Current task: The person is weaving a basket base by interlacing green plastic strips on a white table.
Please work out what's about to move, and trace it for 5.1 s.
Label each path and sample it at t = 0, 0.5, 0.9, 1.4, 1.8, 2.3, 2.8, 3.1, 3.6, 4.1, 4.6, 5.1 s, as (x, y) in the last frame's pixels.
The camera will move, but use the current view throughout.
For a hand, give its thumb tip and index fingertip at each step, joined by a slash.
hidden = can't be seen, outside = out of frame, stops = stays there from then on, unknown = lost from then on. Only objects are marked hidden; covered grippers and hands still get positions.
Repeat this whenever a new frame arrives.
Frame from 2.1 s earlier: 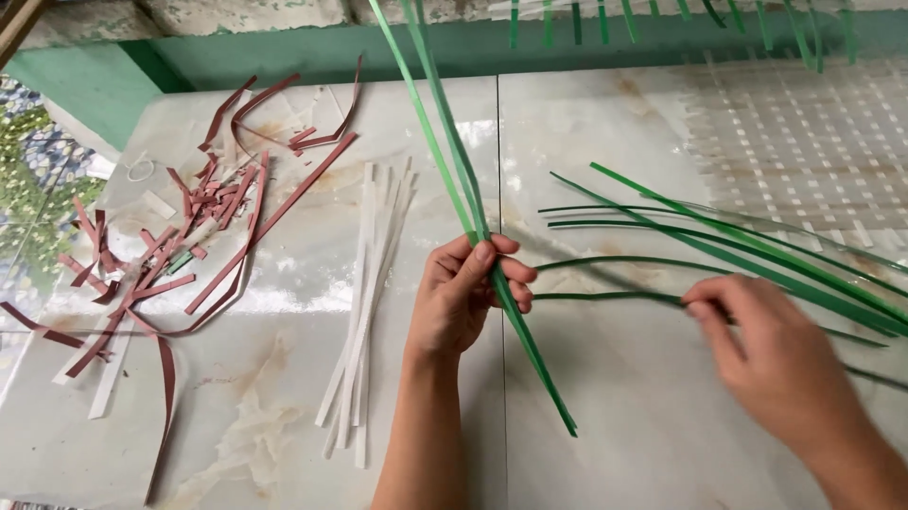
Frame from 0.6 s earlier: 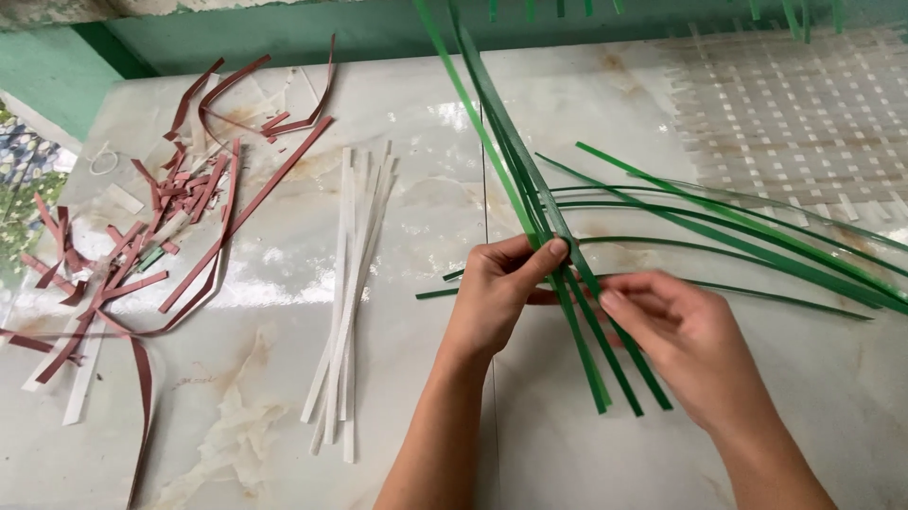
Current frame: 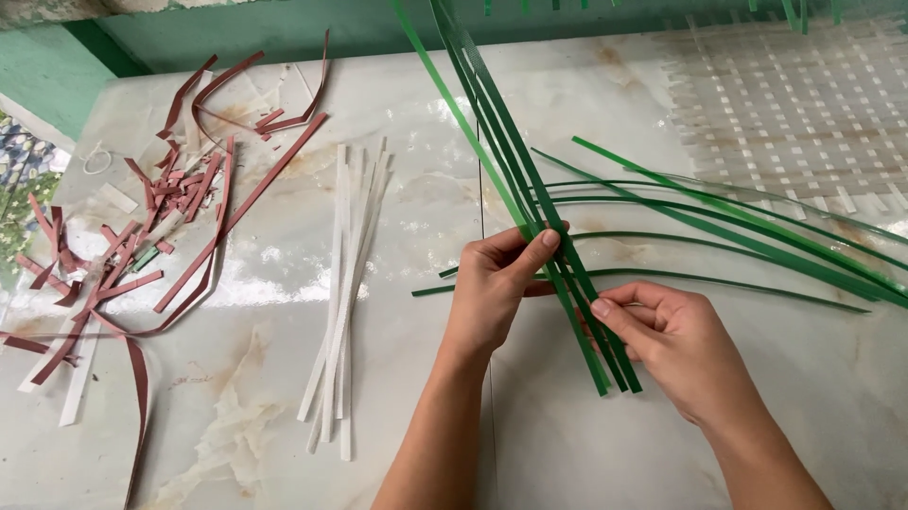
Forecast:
bundle of green plastic strips: (522, 198) (520, 201) (519, 201) (522, 201) (520, 201) (519, 200) (515, 196) (514, 194) (516, 193) (531, 191) (542, 197) (545, 200)
left hand: (553, 235)/(568, 230) (552, 235)/(566, 228) (551, 235)/(567, 229) (553, 236)/(568, 232) (551, 235)/(566, 231) (549, 234)/(565, 230) (544, 232)/(561, 229) (542, 230)/(565, 228) (545, 232)/(557, 242) (550, 234)/(538, 241) (558, 246)/(558, 220) (560, 250)/(557, 231)
right hand: (595, 305)/(585, 318) (590, 303)/(584, 309) (589, 305)/(580, 310) (590, 307)/(580, 310) (592, 308)/(578, 310) (589, 312)/(577, 314) (585, 321)/(573, 333) (586, 321)/(577, 331) (586, 322)/(577, 330) (583, 319)/(575, 326) (587, 318)/(578, 321) (588, 314)/(583, 329)

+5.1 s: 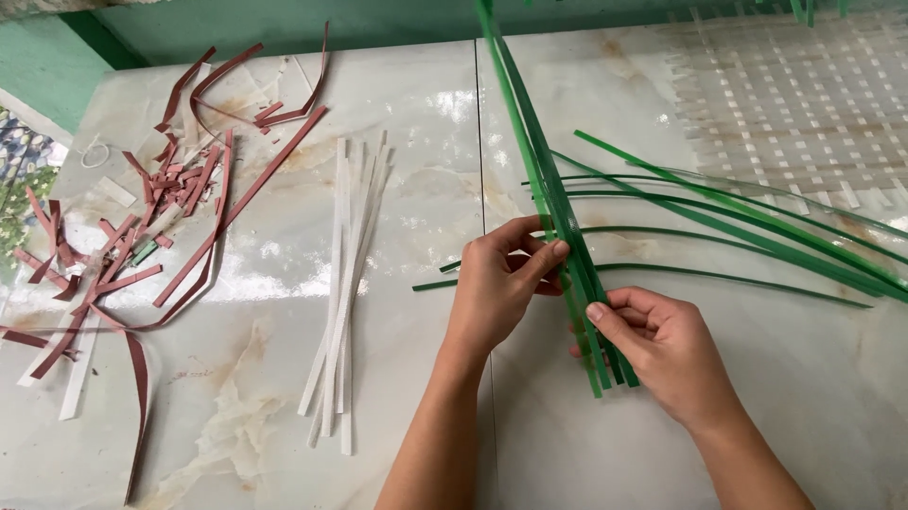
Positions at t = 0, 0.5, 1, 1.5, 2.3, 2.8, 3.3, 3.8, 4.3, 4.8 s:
bundle of green plastic strips: (548, 194) (544, 195) (543, 197) (540, 201) (537, 192) (538, 193) (537, 191) (540, 190) (542, 189) (523, 193)
left hand: (563, 245)/(560, 226) (563, 244)/(560, 231) (564, 245)/(563, 236) (556, 237)/(549, 230) (550, 230)/(546, 221) (550, 230)/(547, 215) (546, 226)/(543, 207) (552, 229)/(543, 202) (557, 226)/(546, 211) (562, 231)/(564, 236)
right hand: (591, 310)/(585, 325) (588, 312)/(579, 322) (588, 313)/(581, 324) (590, 311)/(583, 325) (590, 303)/(581, 319) (586, 302)/(577, 313) (578, 303)/(571, 309) (576, 302)/(572, 308) (568, 306)/(569, 318) (564, 313)/(564, 323)

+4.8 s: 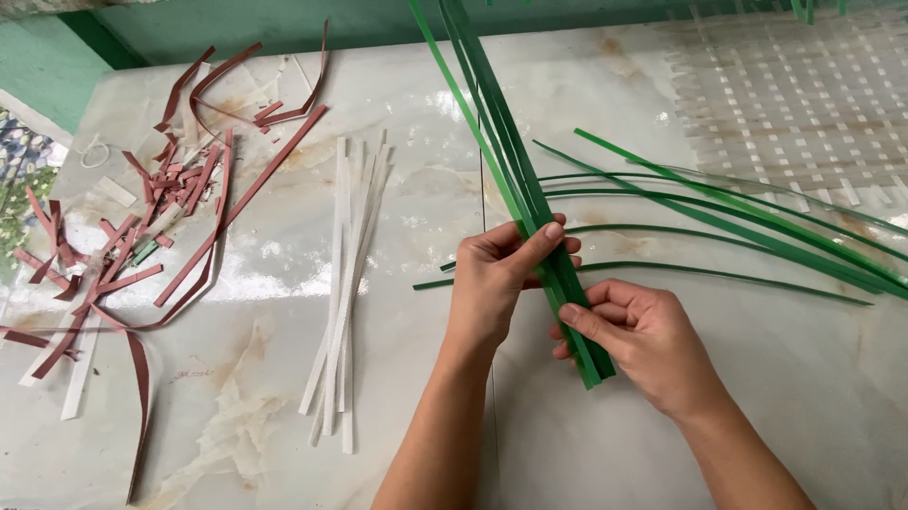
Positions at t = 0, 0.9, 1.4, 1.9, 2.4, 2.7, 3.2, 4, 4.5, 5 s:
bundle of green plastic strips: (522, 191) (490, 177) (505, 180) (532, 181) (527, 179) (520, 172) (505, 166) (515, 170) (500, 168) (498, 166)
green plastic strip: (647, 265) (648, 267) (726, 100) (840, 58) (728, 86) (608, 137) (544, 155) (532, 158) (514, 156) (512, 156)
left hand: (561, 230)/(563, 234) (528, 224)/(538, 225) (541, 234)/(552, 230) (567, 247)/(577, 248) (569, 247)/(574, 239) (566, 239)/(567, 232) (555, 230)/(554, 221) (560, 232)/(556, 233) (547, 223)/(544, 225) (544, 229)/(539, 226)
right hand: (564, 311)/(563, 322) (619, 275)/(609, 256) (761, 173)/(761, 164) (817, 104)/(790, 56) (683, 211)/(667, 209) (604, 233)/(592, 224) (588, 269)/(587, 270) (567, 269)/(570, 271) (549, 284)/(551, 292) (558, 285)/(556, 305)

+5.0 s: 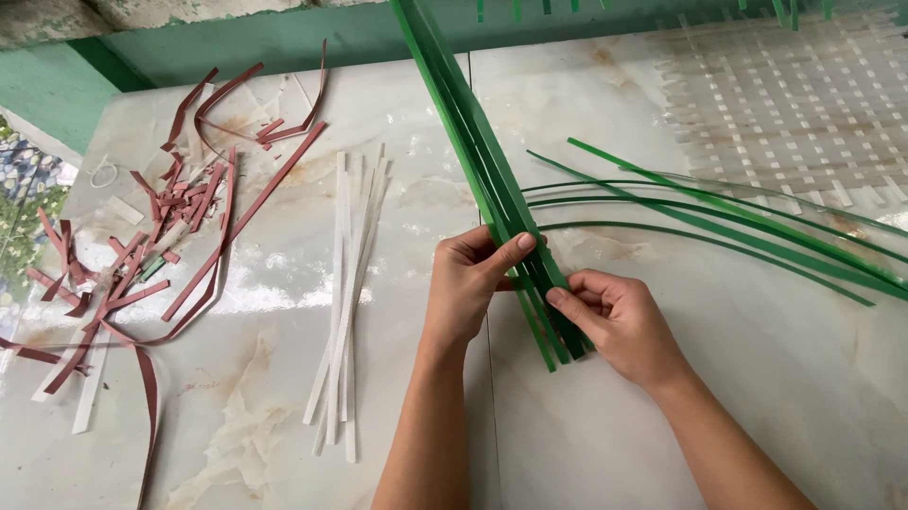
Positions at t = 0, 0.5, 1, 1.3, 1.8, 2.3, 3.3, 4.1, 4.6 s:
bundle of green plastic strips: (494, 177) (494, 176) (492, 176) (492, 174) (490, 175) (487, 175) (491, 176) (506, 178) (526, 219)
green plastic strip: (506, 167) (509, 167) (507, 169) (506, 169) (504, 169) (504, 171) (510, 172) (525, 175) (539, 212)
left hand: (539, 237)/(535, 234) (530, 220)/(539, 222) (520, 217)/(534, 217) (520, 220)/(532, 214) (515, 218)/(528, 215) (511, 216)/(525, 213) (510, 216)/(524, 213) (522, 218)/(537, 218) (551, 233)/(563, 223)
right hand: (555, 291)/(554, 311) (551, 289)/(546, 304) (544, 292)/(545, 309) (538, 287)/(538, 309) (538, 290)/(539, 309) (536, 292)/(538, 315) (527, 302)/(513, 303) (525, 314)/(517, 325) (547, 358)/(534, 381)

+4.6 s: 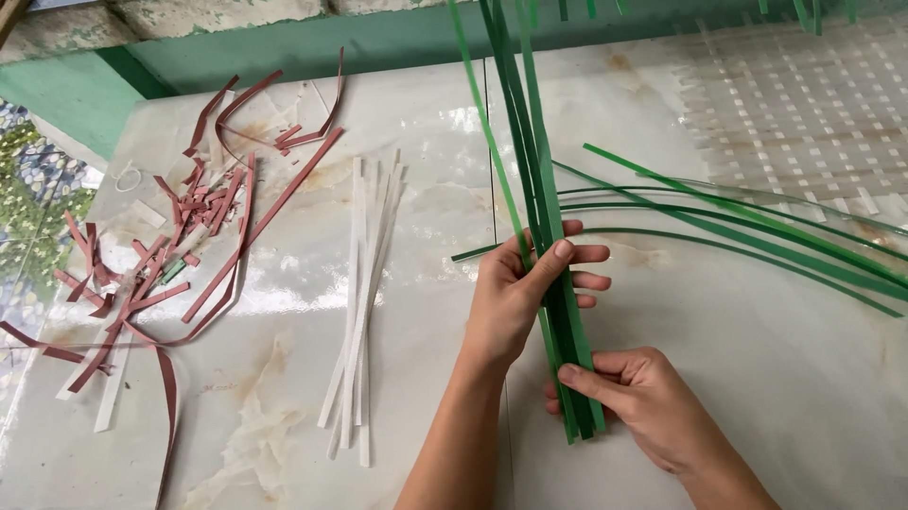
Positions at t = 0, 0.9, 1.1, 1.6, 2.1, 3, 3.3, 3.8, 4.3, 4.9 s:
green plastic strip: (555, 220) (550, 214) (556, 215) (561, 213) (567, 210) (570, 212) (574, 211) (572, 211) stops
left hand: (568, 241)/(579, 230) (566, 239)/(571, 238) (566, 240)/(575, 233) (563, 243)/(580, 231) (560, 241)/(583, 227) (575, 247)/(580, 258) (568, 247)/(588, 237) (573, 248)/(591, 232) (578, 250)/(585, 239) (574, 246)/(581, 236)
right hand: (562, 367)/(549, 389) (563, 362)/(548, 376) (564, 361)/(549, 374) (565, 359)/(551, 374) (566, 358)/(550, 370) (566, 362)/(553, 376) (567, 359)/(555, 372) (564, 360)/(559, 381) (564, 361)/(554, 384) (566, 367)/(550, 386)

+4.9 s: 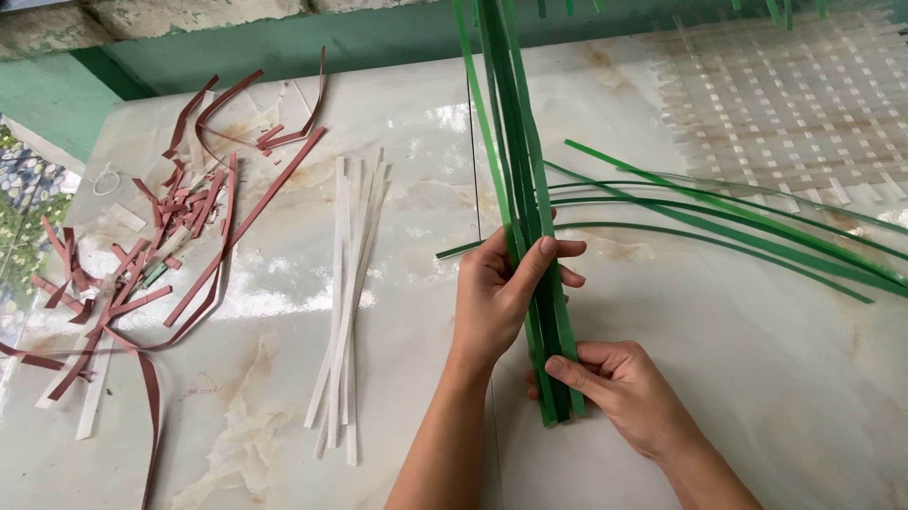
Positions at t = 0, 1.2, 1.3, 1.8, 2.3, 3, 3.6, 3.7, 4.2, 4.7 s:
bundle of green plastic strips: (528, 213) (515, 211) (515, 210) (518, 207) (488, 197) (560, 117) (539, 137) (535, 141) (527, 151) (522, 147)
green plastic strip: (545, 207) (529, 205) (529, 205) (530, 203) (502, 193) (575, 117) (562, 130) (556, 132) hidden hidden
left hand: (551, 238)/(559, 229) (533, 229)/(539, 238) (534, 228)/(539, 243) (540, 232)/(541, 242) (513, 218)/(522, 240) (573, 168)/(592, 148) (582, 195)/(593, 190) (572, 198)/(583, 189) (567, 205)/(577, 195) (560, 202)/(565, 194)
right hand: (549, 358)/(534, 378) (546, 361)/(530, 379) (547, 363)/(532, 378) (547, 353)/(532, 368) (534, 340)/(521, 353) (532, 238)/(568, 278) (540, 241)/(564, 288) (545, 240)/(558, 287) (561, 232)/(561, 272) (564, 228)/(568, 277)

